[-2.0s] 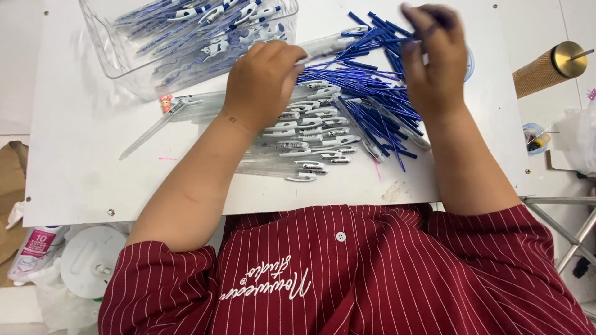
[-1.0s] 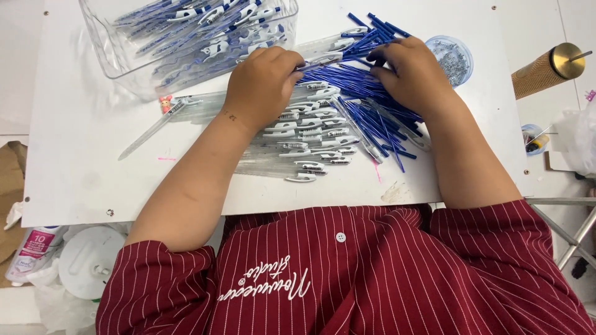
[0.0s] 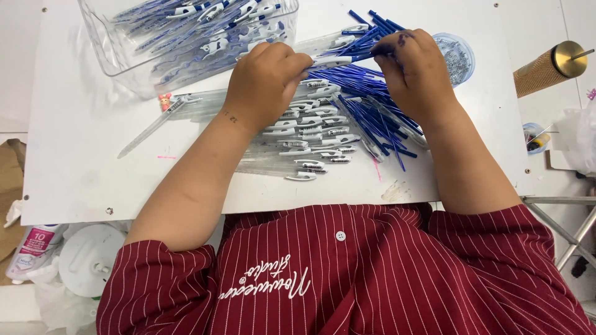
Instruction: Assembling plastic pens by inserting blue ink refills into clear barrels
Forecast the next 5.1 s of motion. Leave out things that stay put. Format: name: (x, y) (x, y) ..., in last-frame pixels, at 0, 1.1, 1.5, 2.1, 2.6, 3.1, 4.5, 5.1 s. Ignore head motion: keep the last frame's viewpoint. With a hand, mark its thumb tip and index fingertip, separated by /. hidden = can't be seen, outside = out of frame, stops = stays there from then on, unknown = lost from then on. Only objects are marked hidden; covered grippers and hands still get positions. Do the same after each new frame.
clear pen barrel with white clip: (319, 63) (331, 62) (336, 68) (337, 71) hidden hidden hidden hidden
blue ink refill: (359, 57) (372, 55) hidden hidden hidden hidden hidden hidden
left hand: (300, 71)/(307, 67) (311, 71)/(320, 65) (314, 74)/(324, 67) (315, 75)/(324, 74) (257, 30)/(273, 21) (292, 71)/(286, 65) (309, 82)/(310, 76) (309, 83)/(310, 78)
right hand: (381, 57)/(376, 47) (384, 54)/(379, 62) (384, 57)/(376, 60) (377, 64)/(375, 73) (433, 16)/(431, 6) (447, 15)/(449, 16) (374, 71)/(374, 64) (370, 74)/(370, 64)

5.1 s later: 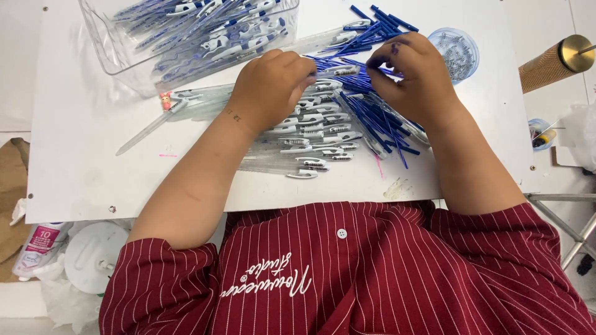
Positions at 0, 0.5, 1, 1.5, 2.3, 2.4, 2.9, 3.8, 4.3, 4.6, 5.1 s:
clear pen barrel with white clip: (326, 73) (326, 70) (323, 64) (322, 62) (324, 65) (325, 70) (325, 62) (319, 41) (328, 57) (328, 62) (334, 72)
left hand: (310, 80)/(311, 75) (308, 78)/(310, 74) (306, 73)/(307, 68) (307, 72)/(307, 67) (306, 74)/(307, 71) (308, 78)/(308, 75) (307, 70)/(310, 66) (302, 59)/(298, 56) (307, 69)/(308, 66) (308, 70)/(312, 66) (315, 77)/(317, 75)
right hand: (372, 70)/(372, 61) (372, 68)/(373, 62) (366, 79)/(369, 73) (376, 60)/(372, 54) (374, 62)/(373, 54) (367, 68)/(365, 61) (399, 59)/(393, 23) (365, 87)/(365, 72) (385, 53)/(383, 44) (377, 58)/(377, 50) (365, 75)/(358, 64)

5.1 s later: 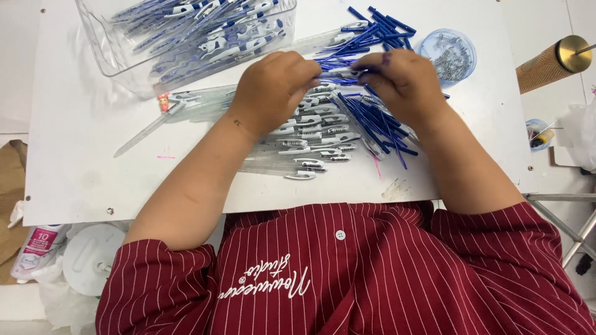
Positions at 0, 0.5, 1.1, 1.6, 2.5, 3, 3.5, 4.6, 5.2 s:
clear pen barrel with white clip: (332, 73) (335, 62) (336, 71) (342, 74) (338, 62) hidden hidden hidden hidden
left hand: (313, 79)/(314, 77) (314, 74)/(315, 66) (316, 76)/(315, 75) (322, 81)/(318, 83) (313, 74)/(316, 73) (236, 12)/(245, 1) (285, 71)/(290, 62) (284, 64)/(296, 57) (296, 65)/(297, 62)
right hand: (363, 77)/(356, 66) (371, 64)/(373, 59) (376, 67)/(367, 92) (380, 63)/(369, 99) (379, 51)/(371, 65) (416, 20)/(415, 19) (442, 22)/(438, 20) (387, 55)/(386, 46) (389, 50)/(379, 35)

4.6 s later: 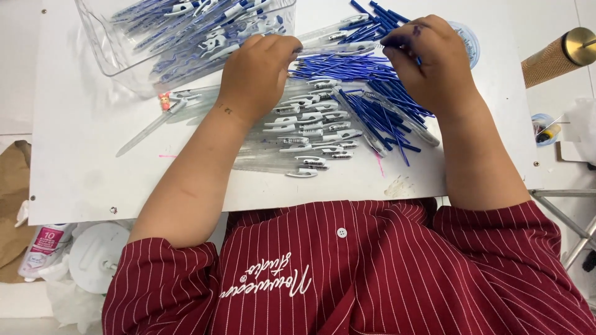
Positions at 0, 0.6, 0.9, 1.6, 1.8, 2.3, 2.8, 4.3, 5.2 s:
clear pen barrel with white clip: (331, 48) (333, 51) (328, 38) (312, 26) (310, 25) (312, 37) (322, 34) (324, 41) (337, 44)
blue ink refill: hidden hidden hidden (391, 13) (391, 12) (390, 20) hidden (370, 39) (386, 38)
left hand: (284, 60)/(296, 53) (296, 61)/(297, 58) (292, 56)/(292, 53) (275, 43)/(275, 38) (272, 43)/(272, 35) (273, 48)/(275, 45) (280, 54)/(290, 47) (286, 57)/(292, 50) (297, 58)/(306, 50)
right hand: (388, 49)/(387, 40) (390, 44)/(379, 29) (374, 58)/(373, 43) (430, 16)/(425, 12) (435, 12)/(434, 14) (435, 16)/(434, 9) (405, 25)/outside (391, 35)/(392, 32) (400, 32)/(397, 35)

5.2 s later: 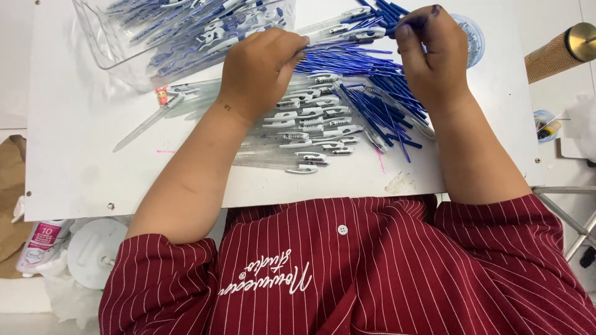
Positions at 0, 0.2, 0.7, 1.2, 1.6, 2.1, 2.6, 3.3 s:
clear pen barrel with white clip: hidden hidden hidden (301, 41) (310, 38) (299, 46) (303, 43) (311, 55)
left hand: (297, 53)/(307, 44) (299, 55)/(311, 47) (296, 48)/(311, 41) (235, 12)/outside (275, 63)/(288, 63) (279, 58)/(272, 67) (280, 56)/(273, 56) (279, 58)/(292, 49)
right hand: (403, 26)/(400, 29) (395, 34)/(397, 29) (401, 27)/(396, 20) outside (460, 10)/(461, 14) (444, 27)/(455, 24) (453, 31)/(456, 25) (450, 32)/(454, 26)

